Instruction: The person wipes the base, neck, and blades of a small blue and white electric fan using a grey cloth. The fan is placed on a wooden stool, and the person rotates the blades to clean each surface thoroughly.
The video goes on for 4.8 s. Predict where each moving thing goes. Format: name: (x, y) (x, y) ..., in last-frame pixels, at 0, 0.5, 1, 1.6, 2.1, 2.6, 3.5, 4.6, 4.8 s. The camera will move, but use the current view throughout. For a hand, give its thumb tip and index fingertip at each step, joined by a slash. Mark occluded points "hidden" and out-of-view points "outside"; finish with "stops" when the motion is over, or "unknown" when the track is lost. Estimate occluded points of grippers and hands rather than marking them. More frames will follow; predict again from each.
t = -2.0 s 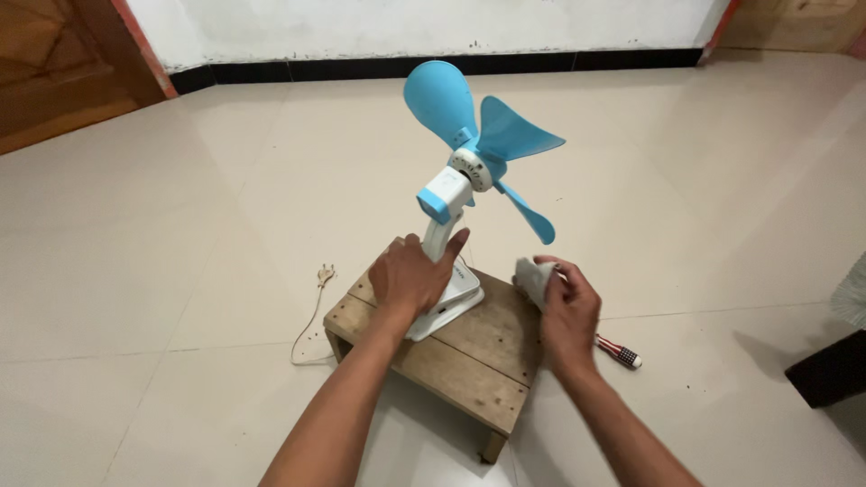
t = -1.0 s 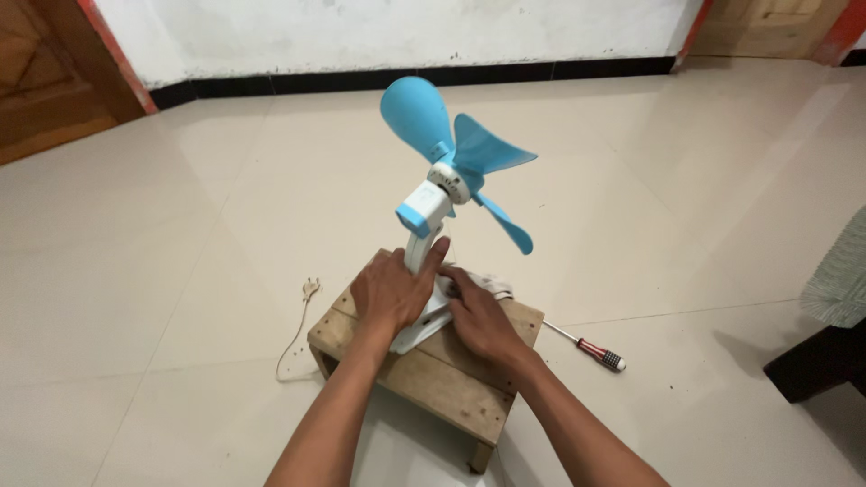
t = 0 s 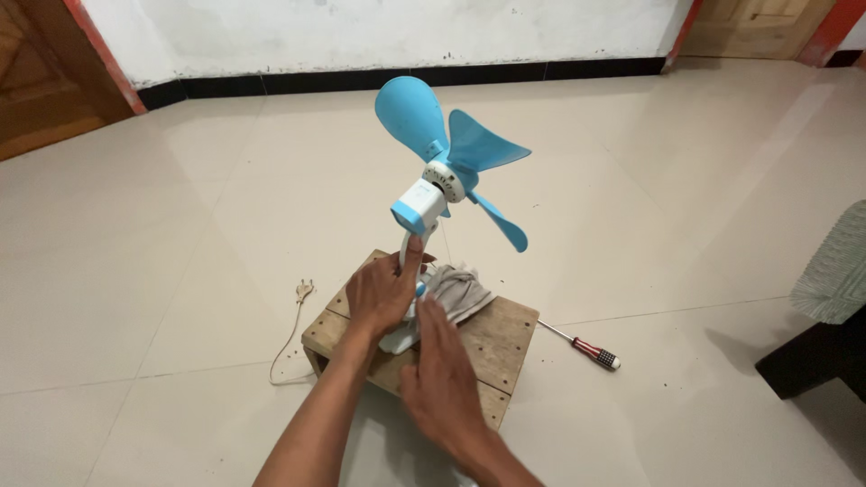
blue and white electric fan: (426, 203) (423, 211) (424, 207) (427, 208) (426, 207) (425, 213) (397, 209) stops
grey cloth: (459, 294) (454, 295) (471, 279) (452, 279) (437, 270) (455, 291) (512, 315) (498, 300) (452, 238)
left hand: (419, 242)/(425, 272) (416, 247)/(429, 277) (416, 250)/(430, 274) (415, 248)/(422, 256) (420, 254)/(428, 251) (425, 259)/(429, 252) (433, 243)/(416, 239) (432, 247)/(429, 252) (430, 247)/(429, 248)
right hand: (412, 367)/(426, 303) (405, 353)/(392, 317) (482, 284)/(480, 276) (438, 296)/(436, 286) (438, 285)/(435, 279) (446, 325)/(440, 315) (445, 308)/(441, 296) (499, 241)/(496, 248) (458, 199)/(455, 202)

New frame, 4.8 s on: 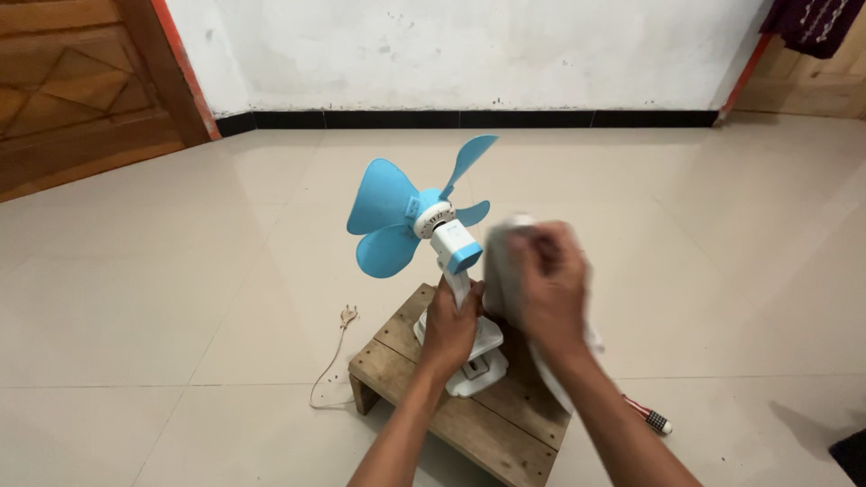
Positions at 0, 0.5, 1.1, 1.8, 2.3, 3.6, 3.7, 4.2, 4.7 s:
grey cloth: (507, 281) (473, 254) (515, 301) (512, 312) (504, 300) (505, 309) (503, 309) (496, 298) (506, 305)
left hand: (479, 287)/(477, 288) (474, 283)/(459, 262) (460, 281)/(464, 254) (419, 272)/(473, 284) (431, 272)/(468, 305) (414, 272)/(451, 282) (425, 271)/(446, 275) (450, 276)/(477, 295) (452, 278)/(475, 286)
right hand: (516, 244)/(513, 246) (472, 300)/(452, 264) (450, 309)/(478, 257) (437, 320)/(445, 299) (464, 306)/(472, 290) (454, 318)/(456, 313) (456, 319)/(462, 310) (462, 317)/(476, 304) (462, 321)/(470, 294)

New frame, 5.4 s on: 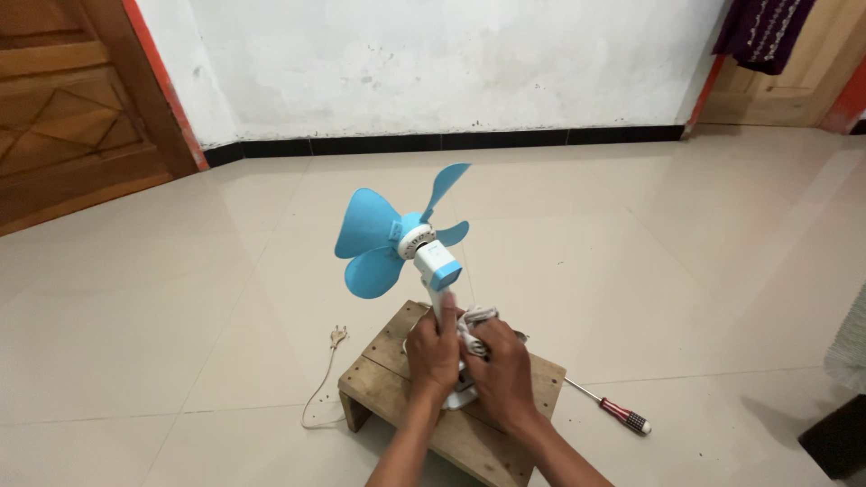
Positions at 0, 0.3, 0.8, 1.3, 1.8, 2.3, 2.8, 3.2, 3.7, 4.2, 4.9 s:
grey cloth: (478, 327) (495, 333) (542, 354) (563, 368) (563, 368) (563, 368) (563, 368) (571, 376) (579, 343) (543, 328) (570, 376)
white power cord with switch and plug: (322, 383) (322, 383) (322, 383) (322, 383) (307, 383) (318, 322) (298, 405) (382, 398) (515, 298) (542, 228) (485, 264)
left hand: (449, 297)/(461, 320) (465, 307)/(456, 326) (439, 333)/(435, 343) (397, 388)/(415, 340) (410, 342)/(417, 330) (276, 323)/(246, 327) (276, 345)/(247, 396) (402, 334)/(388, 363) (501, 238)/(519, 263) (544, 201)/(551, 219) (375, 218)/(396, 221)
right hand: (462, 343)/(469, 342) (521, 324)/(516, 348) (590, 333)/(569, 347) (445, 324)/(481, 294) (453, 323)/(471, 313) (448, 319)/(464, 306) (444, 320)/(461, 307) (499, 295)/(519, 307) (618, 243)/(587, 249) (629, 228)/(564, 208) (596, 278)/(569, 296)

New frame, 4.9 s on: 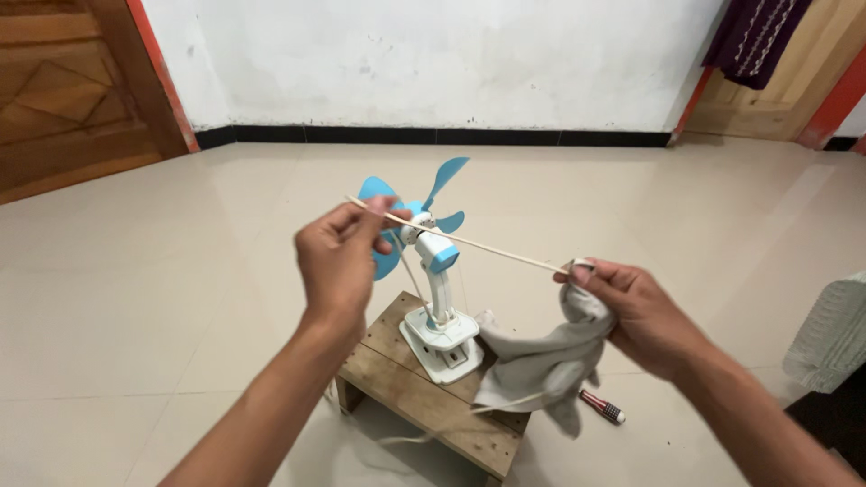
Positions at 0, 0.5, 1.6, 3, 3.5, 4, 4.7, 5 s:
grey cloth: (552, 354) (591, 357) (549, 359) (544, 349) (517, 369) (531, 361) (526, 372) (522, 377)
white power cord with switch and plug: (480, 248) (476, 265) (484, 257) (457, 268) (480, 279) (481, 285) (474, 294) (472, 300)
left hand: (380, 203)/(399, 207) (326, 251)/(341, 255) (436, 220)/(416, 263) (450, 271)/(455, 262) (475, 264)/(478, 263) (482, 299)/(487, 276) (478, 307)/(482, 287) (468, 312)/(471, 290)
right hand: (578, 266)/(554, 282) (604, 260)/(583, 272) (534, 275)/(526, 289) (562, 240)/(545, 251) (491, 269)/(478, 300) (491, 280)/(499, 307) (482, 288)/(465, 317) (489, 292)/(481, 325)

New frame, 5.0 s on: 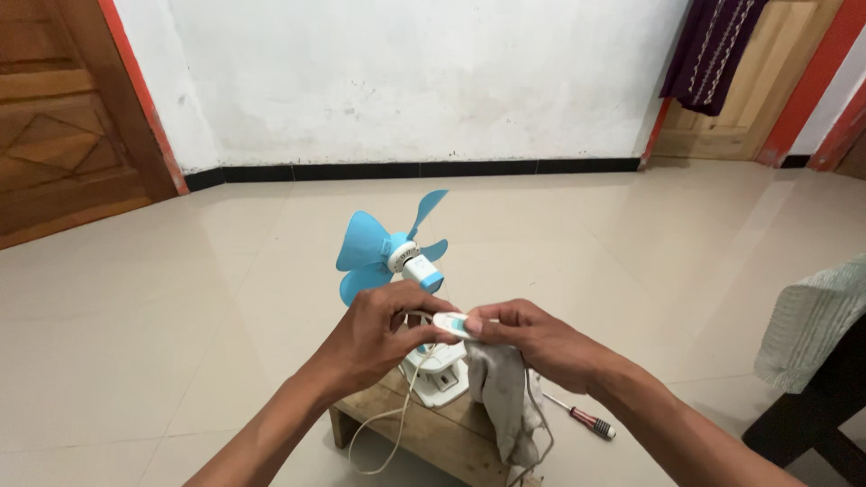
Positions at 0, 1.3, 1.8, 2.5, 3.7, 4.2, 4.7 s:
grey cloth: (503, 396) (509, 360) (489, 384) (490, 376) (549, 366) (557, 359) (532, 361)
white power cord with switch and plug: (453, 325) (433, 307) (437, 320) (420, 343) (414, 316) (408, 313) (422, 392)
left hand: (450, 335)/(452, 315) (424, 300)/(417, 308) (443, 291)/(433, 297) (433, 318)/(428, 316) (343, 319)/(343, 334) (316, 327)/(319, 338) (482, 290)/(488, 326)
right hand: (469, 316)/(463, 348) (523, 272)/(490, 263) (450, 315)/(440, 311) (493, 303)/(459, 287) (537, 288)/(524, 292) (557, 269)/(543, 278) (522, 278)/(510, 282)

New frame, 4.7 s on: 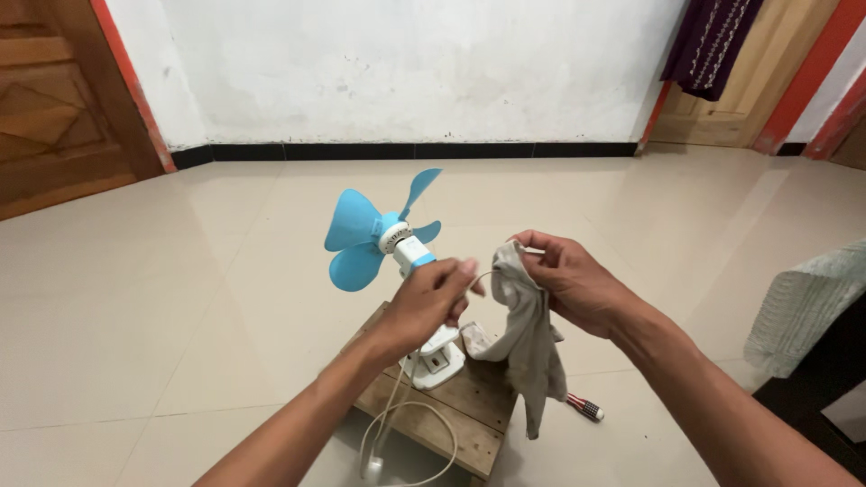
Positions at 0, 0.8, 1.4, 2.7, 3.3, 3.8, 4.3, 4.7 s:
grey cloth: (525, 335) (533, 335) (513, 328) (513, 355) (524, 340) (507, 340) (527, 334) (508, 343)
white power cord with switch and plug: (413, 365) (410, 252) (489, 264) (402, 402) (428, 386) (409, 398) stops
left hand: (476, 264)/(481, 300) (381, 241)/(382, 280) (486, 264)/(481, 297) (489, 305)/(486, 332) (477, 300)/(489, 312) (477, 309)/(468, 330) (467, 289)/(477, 313) (468, 289)/(469, 315)
right hand: (518, 252)/(505, 256) (528, 254)/(508, 265) (505, 238)/(495, 257) (479, 268)/(484, 271) (501, 263)/(504, 255) (514, 234)/(510, 243) (510, 251)/(498, 249) (497, 248)/(500, 262)

